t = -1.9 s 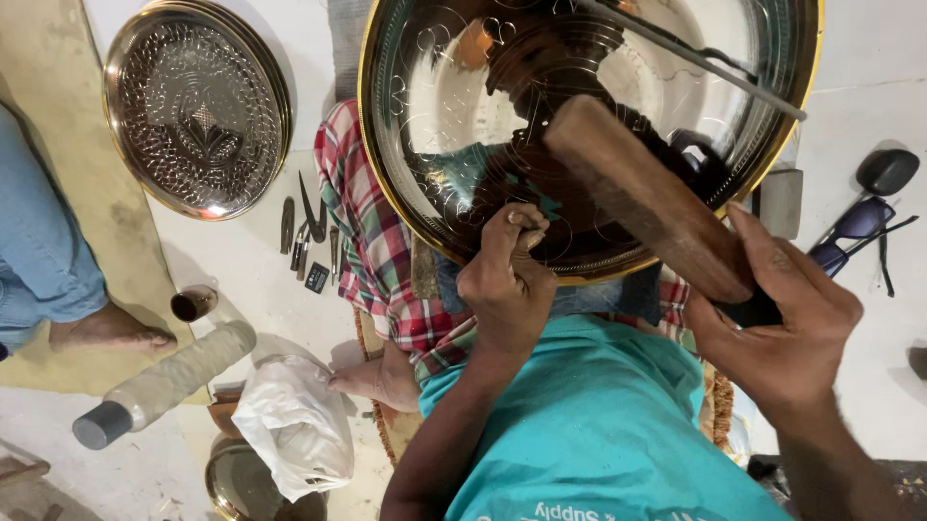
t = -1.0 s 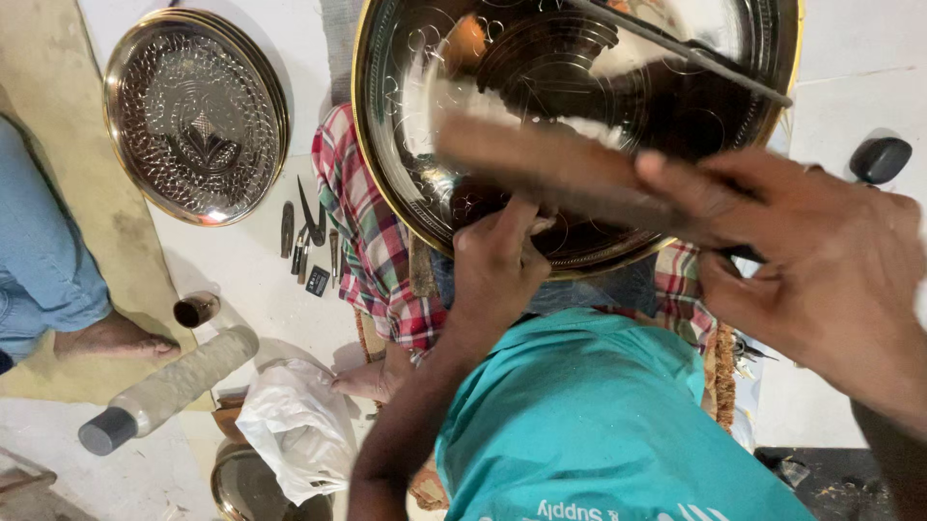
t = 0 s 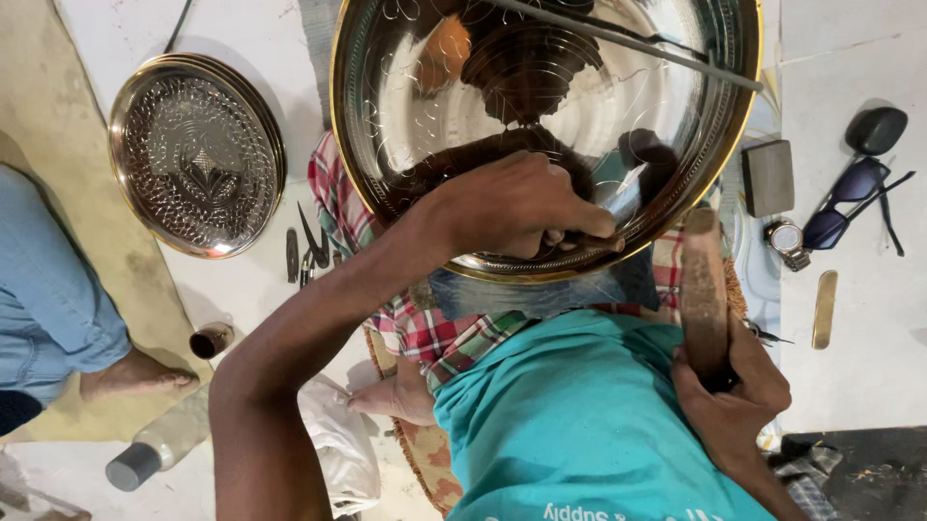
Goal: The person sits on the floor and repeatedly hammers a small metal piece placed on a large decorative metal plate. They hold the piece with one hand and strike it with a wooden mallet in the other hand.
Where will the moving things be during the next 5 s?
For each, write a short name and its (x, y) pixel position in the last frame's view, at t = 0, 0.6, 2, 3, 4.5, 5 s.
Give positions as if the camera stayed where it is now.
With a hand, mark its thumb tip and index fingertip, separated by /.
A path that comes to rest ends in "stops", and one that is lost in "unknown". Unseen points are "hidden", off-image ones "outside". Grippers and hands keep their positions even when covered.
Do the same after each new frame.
wooden mallet stick: (704, 297) (667, 226) (691, 265) (664, 233) (557, 170) (590, 149)
small metal chisel punch: (597, 242) (576, 215) (613, 222) (589, 199) hidden (502, 225)
left hand: (556, 223)/(607, 234) (536, 233)/(575, 202) (569, 212)/(628, 205) (541, 210)/(609, 201) (523, 243)/(527, 194) (507, 234)/(507, 206)
right hand: (683, 351)/(723, 314) (725, 291)/(733, 223) (684, 339)/(726, 294) (691, 305)/(726, 254) (690, 234)/(633, 154) (667, 258)/(657, 159)

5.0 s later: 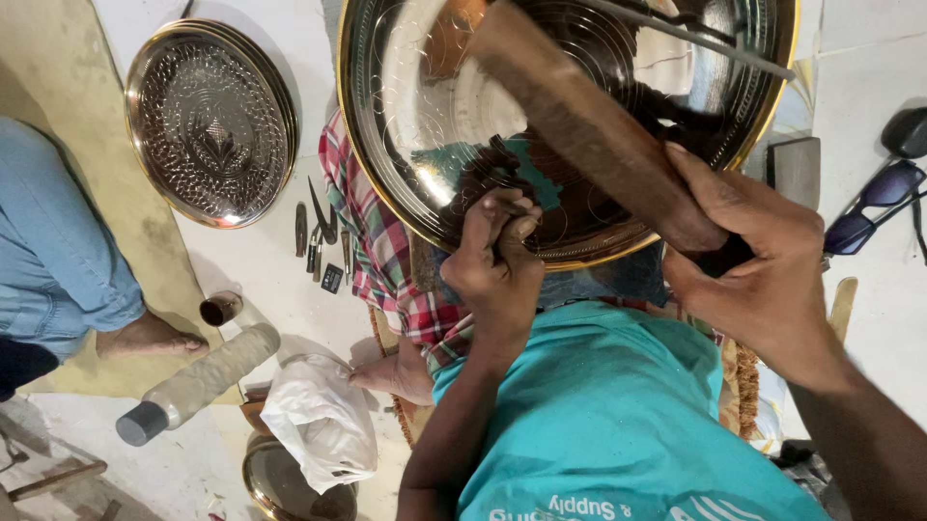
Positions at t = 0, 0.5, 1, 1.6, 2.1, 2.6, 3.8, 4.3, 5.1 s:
wooden mallet stick: (605, 137) (515, 150) (531, 166) (634, 145) (695, 231) (668, 250) (755, 171) (570, 185) (543, 198)
small metal chisel punch: (510, 211) (511, 213) (519, 218) (567, 207) (601, 230) (603, 239) (575, 209) hidden hidden
left hand: (514, 221)/(516, 192) (509, 222)/(511, 194) (517, 223)/(529, 206) (524, 243)/(566, 189) (560, 238)/(611, 221) (544, 230)/(622, 228) (526, 229)/(582, 190) (516, 235)/(516, 195) (516, 237)/(510, 219)
right hand: (676, 255)/(675, 152) (685, 229)/(588, 124) (666, 216)/(574, 118) (698, 259)/(702, 160) (688, 326)/(729, 264) (673, 328)/(712, 278) (698, 286)/(730, 208) (727, 225)/(648, 142) (695, 231)/(571, 154)

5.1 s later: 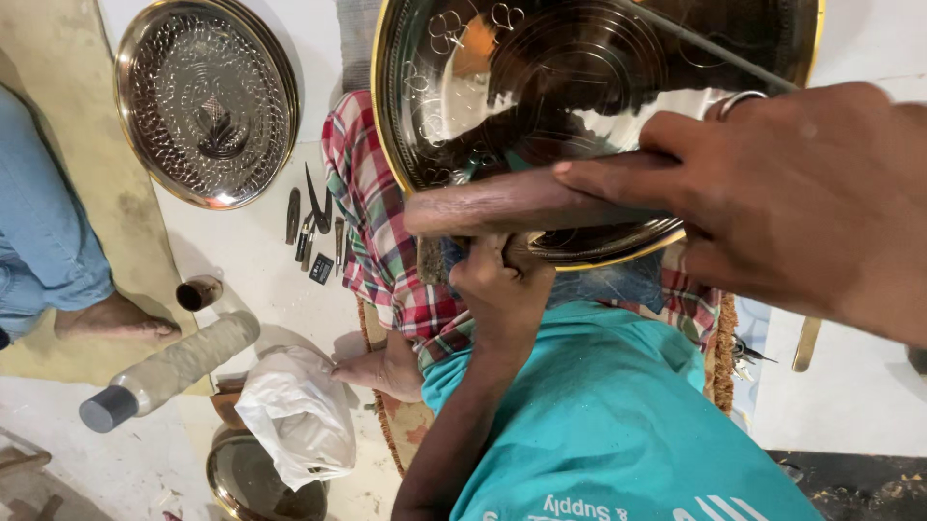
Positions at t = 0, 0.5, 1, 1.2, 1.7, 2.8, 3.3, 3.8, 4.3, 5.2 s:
wooden mallet stick: (550, 200) (565, 160) (529, 185) (504, 163) (558, 167) (729, 247) (673, 260) (680, 262) (767, 208) (676, 252)
small metal chisel punch: hidden (530, 212) hidden hidden hidden (611, 231) (618, 226) (609, 228) (594, 212) (589, 214)
left hand: (517, 237)/(513, 219) (529, 229)/(539, 200) (527, 218)/(527, 204) (530, 216)/(534, 211) (531, 220)/(552, 184) (560, 223)/(615, 219) (559, 203)/(631, 211) (553, 217)/(623, 218) (532, 230)/(603, 195) (529, 215)/(606, 198)
right hand: (693, 241)/(581, 159) (690, 249)/(645, 149) (700, 240)/(587, 156) (670, 227)/(559, 138) (682, 233)/(612, 143) (676, 321)/(739, 269) (648, 340)/(701, 291) (670, 330)/(718, 287) (701, 310)/(753, 251) (655, 337)/(701, 281)

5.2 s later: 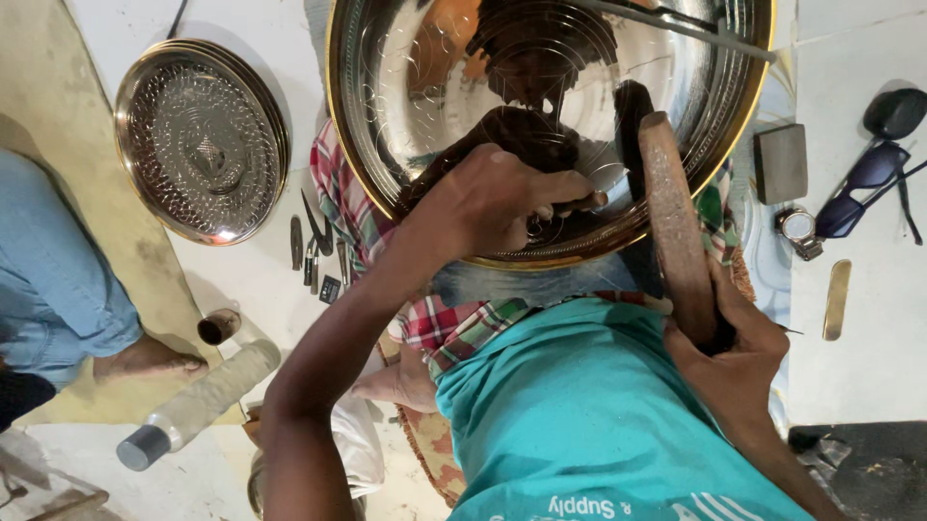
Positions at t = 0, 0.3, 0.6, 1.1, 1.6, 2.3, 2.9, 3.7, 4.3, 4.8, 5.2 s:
wooden mallet stick: (681, 232) (695, 236) (702, 228) (649, 159) (580, 151) (504, 178) (512, 171) (480, 164) (816, 210) (712, 192) (700, 194)
small metal chisel punch: (582, 204) (584, 213) (585, 214) (548, 199) (523, 198) (509, 214) (495, 229) (539, 191) (573, 162) (601, 175) (612, 190)
left hand: (522, 213)/(596, 187) (523, 215)/(599, 195) (509, 219)/(592, 195) (510, 239)/(542, 176) (498, 230)/(520, 178) (512, 239)/(494, 203) (508, 224)/(495, 194) (523, 236)/(519, 205) (542, 191)/(574, 141) (542, 186)/(610, 158) (544, 189)/(622, 173)
right hand: (671, 322)/(711, 259) (678, 319)/(724, 261) (679, 298)/(722, 244) (706, 271)/(713, 183) (715, 216)/(656, 137) (668, 200)/(541, 139) (680, 207)/(572, 128) (665, 204)/(537, 140) (723, 303)/(738, 259) (662, 322)/(680, 276) (654, 318)/(683, 290)

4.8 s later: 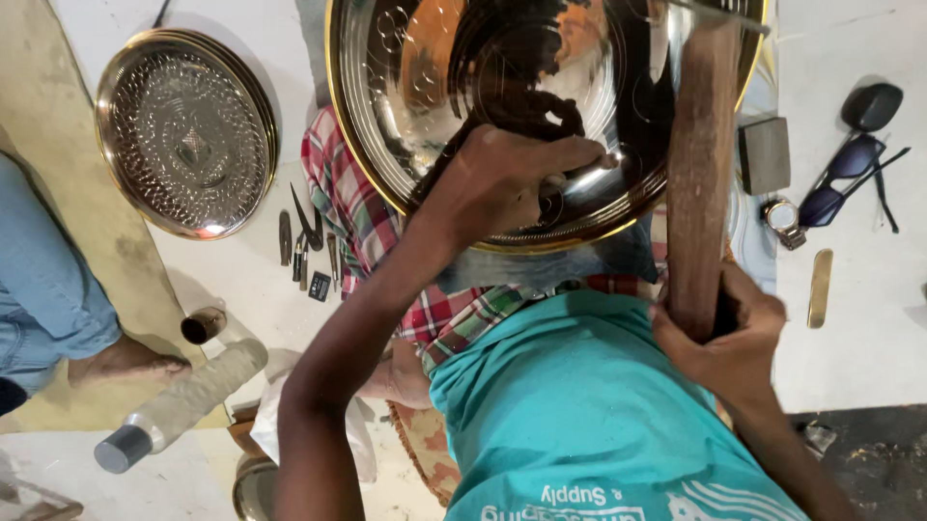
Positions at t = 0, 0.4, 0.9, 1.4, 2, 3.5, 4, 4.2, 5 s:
wooden mallet stick: (701, 181) (689, 183) (714, 194) (690, 185) (576, 119) (557, 147) (641, 139) (701, 173) (703, 200)
small metal chisel punch: (594, 164) (606, 178) (608, 197) (599, 189) (534, 169) hidden (581, 196) (567, 150) (616, 193)
left hand: (535, 177)/(603, 146) (538, 178)/(615, 160) (570, 183)/(610, 177) (535, 179)/(612, 173) (512, 205)/(529, 153) (506, 211)/(546, 161) (519, 209)/(577, 176) (550, 154)/(557, 149) (586, 177)/(624, 177)
right hand: (654, 310)/(672, 265) (646, 307)/(674, 278) (630, 304)/(653, 276) (643, 302)/(670, 275) (682, 252)/(691, 177) (683, 273)/(674, 221) (653, 274)/(691, 199) (631, 293)/(664, 263) (641, 303)/(666, 276)

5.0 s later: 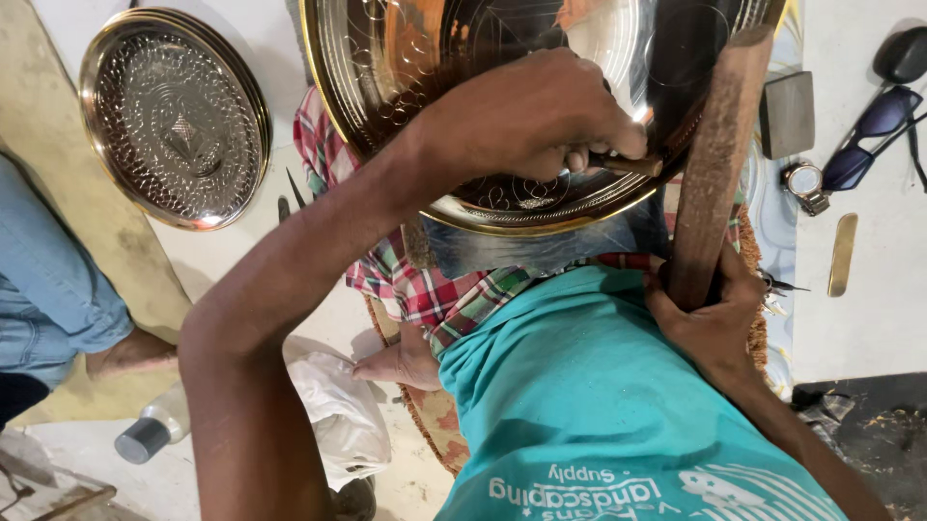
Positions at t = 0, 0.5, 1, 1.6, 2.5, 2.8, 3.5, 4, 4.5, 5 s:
wooden mallet stick: (718, 166) (690, 186) (690, 140) (514, 99) (676, 140) (767, 169) (665, 85) (549, 111) (504, 114) (606, 65)
small metal chisel punch: (626, 164) (623, 173) (589, 136) (590, 140) (592, 145) (610, 154) (573, 133) (561, 138) (547, 143) (534, 148)
left hand: (592, 148)/(634, 146) (594, 145)/(638, 154) (547, 147)/(605, 122) (504, 168)/(504, 116) (544, 138)/(614, 123) (530, 147)/(611, 136) (523, 148)/(575, 110) (511, 168)/(507, 130) (503, 170)/(509, 148) (520, 191)/(532, 135)
right hand: (653, 277)/(678, 248) (655, 279)/(682, 243) (717, 268)/(751, 213) (732, 183)/(703, 100) (674, 276)/(691, 238) (675, 276)/(702, 262) (740, 226)/(760, 171) (736, 171)/(719, 98) (701, 179)/(683, 86) (718, 191)/(710, 108)

